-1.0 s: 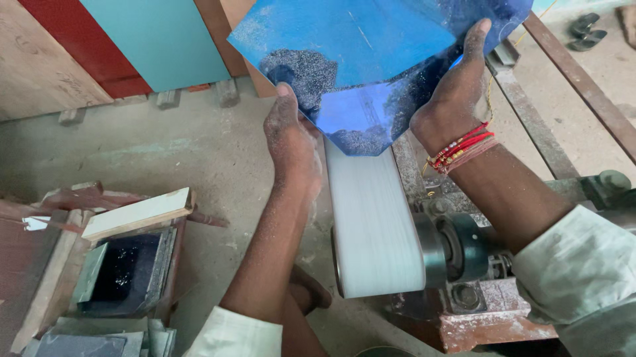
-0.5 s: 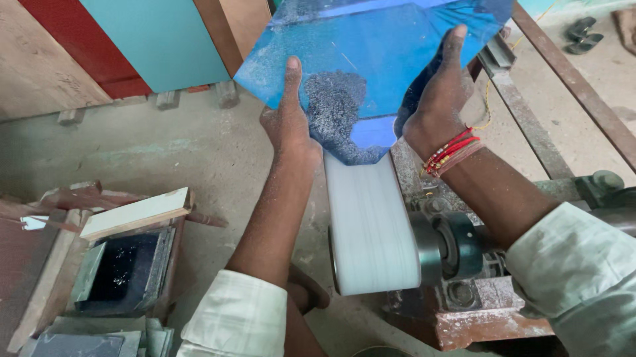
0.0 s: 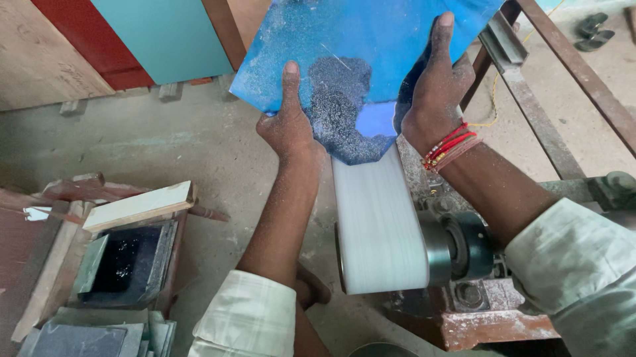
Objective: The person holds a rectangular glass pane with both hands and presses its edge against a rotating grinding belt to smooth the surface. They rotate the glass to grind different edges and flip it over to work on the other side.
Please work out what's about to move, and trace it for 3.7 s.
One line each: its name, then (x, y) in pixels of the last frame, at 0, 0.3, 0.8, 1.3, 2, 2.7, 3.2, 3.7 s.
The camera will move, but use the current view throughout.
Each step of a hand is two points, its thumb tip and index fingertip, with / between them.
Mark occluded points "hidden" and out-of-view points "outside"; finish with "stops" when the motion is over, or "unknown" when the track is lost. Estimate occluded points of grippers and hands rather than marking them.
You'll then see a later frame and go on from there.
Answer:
blue glass pane with cut corners: (364, 48) (363, 51) (362, 57) (358, 62) (360, 47) (365, 55) (358, 57) (369, 62)
left hand: (294, 68)/(291, 72) (293, 71)/(286, 74) (291, 75)/(291, 81) (288, 82)/(292, 91) (265, 70)/(286, 75) (292, 71)/(294, 75) (279, 76)/(289, 87) (290, 50)/(290, 63)
right hand: (447, 18)/(428, 12) (442, 27)/(427, 24) (437, 29)/(424, 34) (428, 39)/(423, 55) (463, 22)/(449, 5) (451, 32)/(429, 38) (473, 32)/(475, 37) outside/(504, 16)

